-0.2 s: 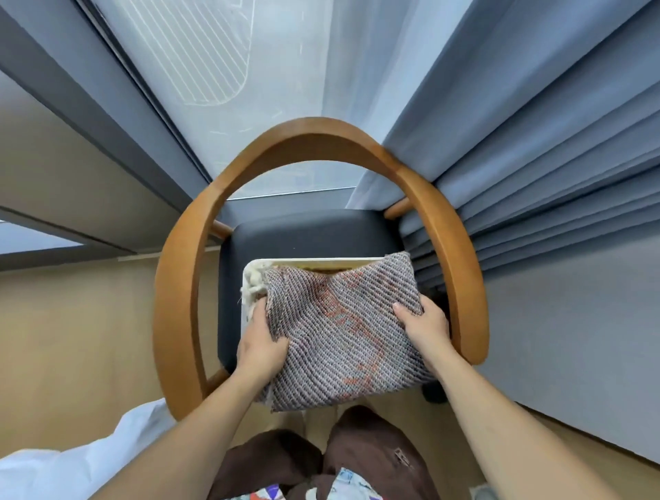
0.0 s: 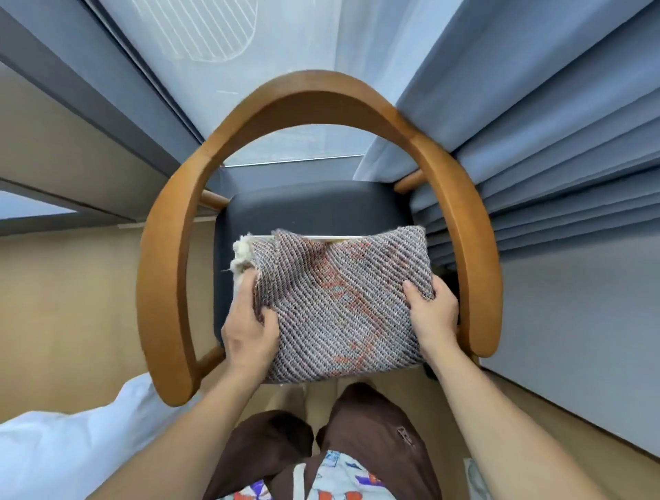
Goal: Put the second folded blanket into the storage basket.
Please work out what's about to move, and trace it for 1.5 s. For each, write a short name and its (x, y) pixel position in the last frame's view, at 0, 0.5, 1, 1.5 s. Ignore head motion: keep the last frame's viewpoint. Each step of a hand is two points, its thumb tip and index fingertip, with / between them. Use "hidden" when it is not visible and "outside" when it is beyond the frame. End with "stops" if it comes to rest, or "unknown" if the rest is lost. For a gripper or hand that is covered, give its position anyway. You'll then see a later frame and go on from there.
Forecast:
left hand: (265, 309)/(254, 268) (314, 305)/(304, 265) (310, 294)/(292, 259) (301, 294)/(288, 281)
right hand: (408, 283)/(412, 274) (349, 301)/(366, 266) (345, 292)/(362, 261) (375, 301)/(385, 275)

